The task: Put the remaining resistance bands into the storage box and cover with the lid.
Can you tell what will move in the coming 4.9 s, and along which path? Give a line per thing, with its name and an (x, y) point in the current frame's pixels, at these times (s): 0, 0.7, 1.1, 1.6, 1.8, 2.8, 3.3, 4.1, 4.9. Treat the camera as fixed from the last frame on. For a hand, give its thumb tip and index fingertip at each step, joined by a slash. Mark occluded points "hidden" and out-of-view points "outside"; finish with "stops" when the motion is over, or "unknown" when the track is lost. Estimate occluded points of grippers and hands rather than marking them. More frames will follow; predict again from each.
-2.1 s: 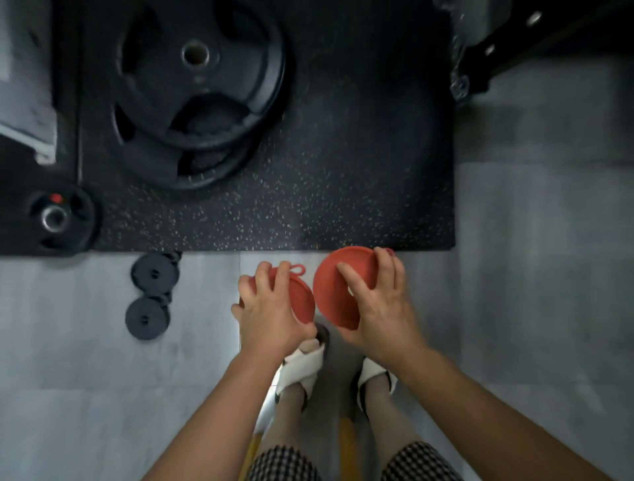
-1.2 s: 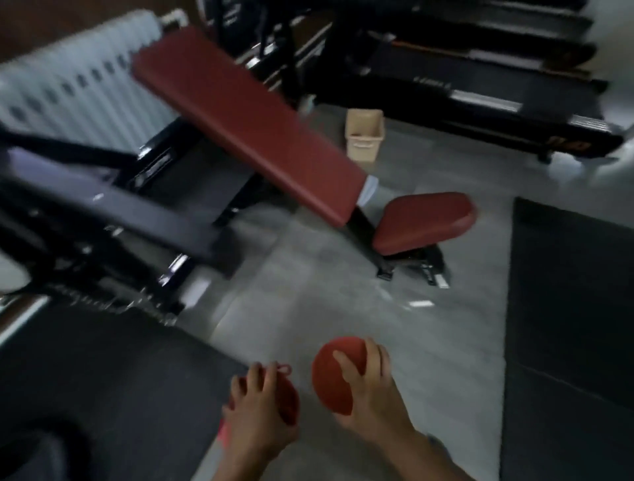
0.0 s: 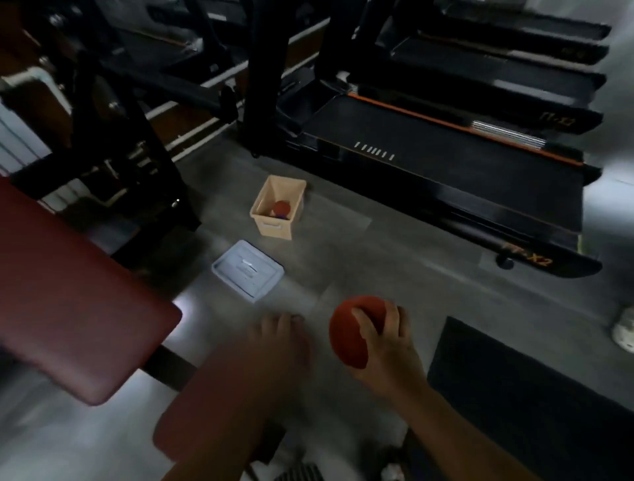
coiled red resistance band: (295, 345) (310, 194) (300, 160) (282, 158) (281, 172) (286, 207) (279, 201) stops
coiled red resistance band: (361, 331) (348, 170) (327, 133) (296, 144) (289, 159) (279, 207) hidden hidden hidden
left hand: (313, 367)/(290, 310) (325, 199)/(299, 176) (315, 160)/(286, 151) (293, 153)/(268, 155) (289, 166)/(268, 170) (293, 201)/(276, 204) (289, 197)/(272, 197) stops
right hand: (343, 366)/(353, 305) (346, 197)/(337, 160) (329, 147)/(315, 127) (301, 152)/(287, 142) (293, 166)/(281, 158) (287, 211)/(272, 207) (284, 190)/(279, 189) (287, 199)/(282, 200) (288, 190)/(285, 190)

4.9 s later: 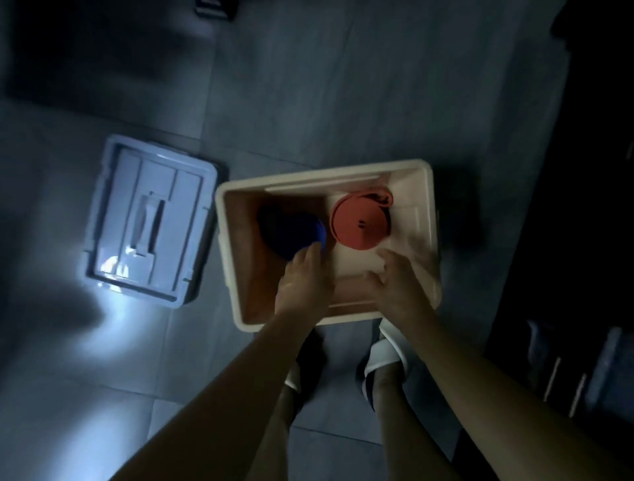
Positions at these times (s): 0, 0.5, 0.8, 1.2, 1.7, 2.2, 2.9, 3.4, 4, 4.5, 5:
left hand: (324, 273)/(315, 237) outside unknown
right hand: (364, 272)/(374, 248) outside unknown

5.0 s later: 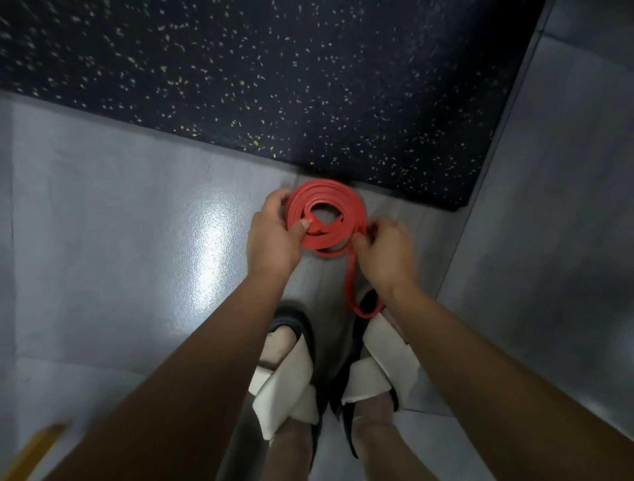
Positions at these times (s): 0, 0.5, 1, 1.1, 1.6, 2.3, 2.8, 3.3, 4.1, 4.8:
loosely coiled red resistance band: (325, 215) (328, 217) (345, 231) (352, 232) hidden hidden hidden hidden hidden hidden
left hand: (311, 219)/(294, 192) (313, 221)/(300, 201) (314, 232)/(311, 217) (319, 235)/(314, 220) unknown
right hand: (357, 231)/(365, 230) (345, 226)/(346, 240) (373, 237)/(362, 241) (383, 238)/(371, 244) unknown

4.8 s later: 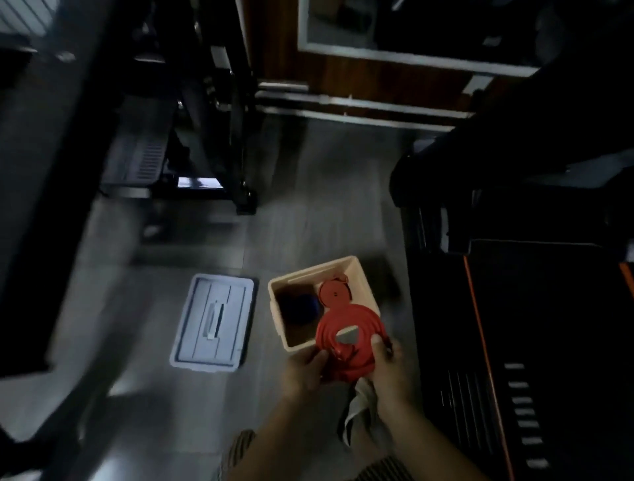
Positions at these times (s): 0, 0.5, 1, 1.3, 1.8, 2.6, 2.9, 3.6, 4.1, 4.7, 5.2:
loosely coiled red resistance band: (350, 340) (336, 294) (329, 292) (330, 288) (334, 287) (336, 288) (336, 288) (336, 288) hidden hidden hidden
left hand: (326, 353)/(335, 347) (330, 308)/(333, 303) (330, 305)/(328, 304) (332, 301)/(333, 298) (338, 300)/(339, 299) (317, 314)/(311, 311) (276, 380)/(261, 372) outside unknown
right hand: (374, 332)/(370, 334) (348, 284)/(351, 283) (335, 285)/(341, 283) (338, 292)/(344, 285) (343, 293)/(351, 279) (353, 321)/(351, 314) (353, 340)/(349, 327) outside outside outside outside

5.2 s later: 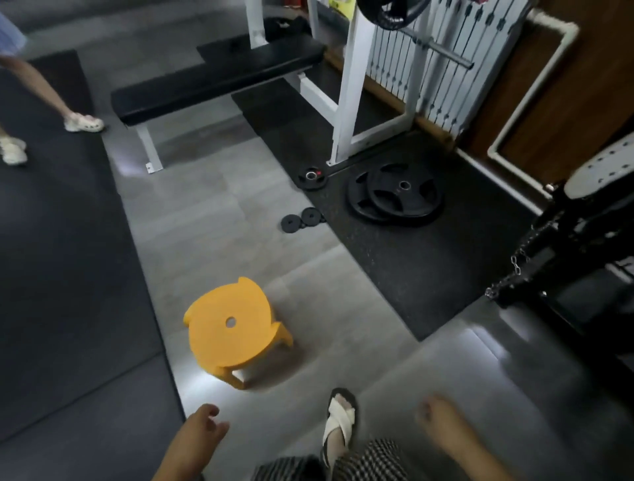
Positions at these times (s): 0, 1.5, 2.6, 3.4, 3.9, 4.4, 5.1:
coiled black resistance band: (291, 223) (291, 223) (292, 224) (291, 224) (288, 221) (305, 156) (435, 182)
coiled black resistance band: (311, 216) (311, 216) (312, 217) (310, 219) (320, 213) (343, 158) (444, 247)
left hand: (229, 417)/(219, 410) (288, 206)/(280, 208) (303, 223)/(284, 218) (300, 225)/(282, 219) (297, 222)/(286, 214) (312, 160)/(307, 146) (426, 193)/(462, 168)
right hand: (407, 413)/(417, 409) (324, 201)/(324, 204) (312, 216)/(322, 212) (315, 218)/(314, 220) (324, 212)/(324, 213) (349, 156)/(347, 156) (451, 249)/(447, 256)

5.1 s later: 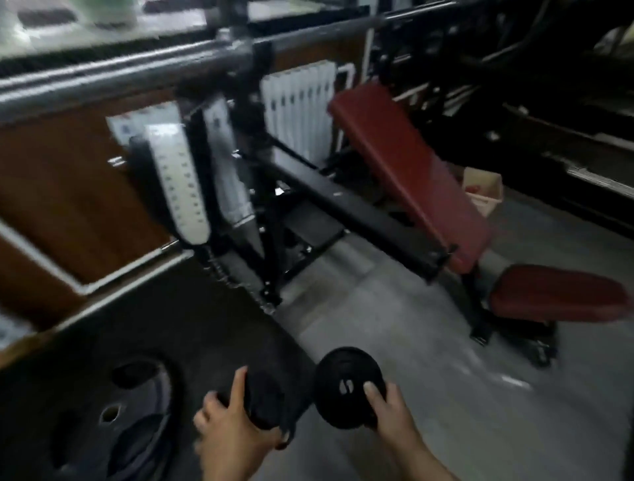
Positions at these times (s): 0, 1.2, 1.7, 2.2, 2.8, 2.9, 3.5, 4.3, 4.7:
coiled black resistance band: (258, 402) outside outside outside (586, 134) (572, 132) (520, 149) (482, 188) (483, 188)
coiled black resistance band: (349, 387) outside outside outside (603, 110) (585, 111) (511, 144) (466, 198) (468, 194)
left hand: (286, 419)/(237, 362) outside outside outside (588, 140)/(562, 139) (575, 138)/(550, 139) (523, 155)/(504, 160) (487, 192)/(469, 196) (487, 192)/(471, 197)
right hand: (363, 382)/(366, 384) outside outside outside (590, 123)/(584, 128) (575, 124)/(570, 129) (505, 153)/(503, 156) (464, 203)/(464, 204) (467, 198)/(465, 200)

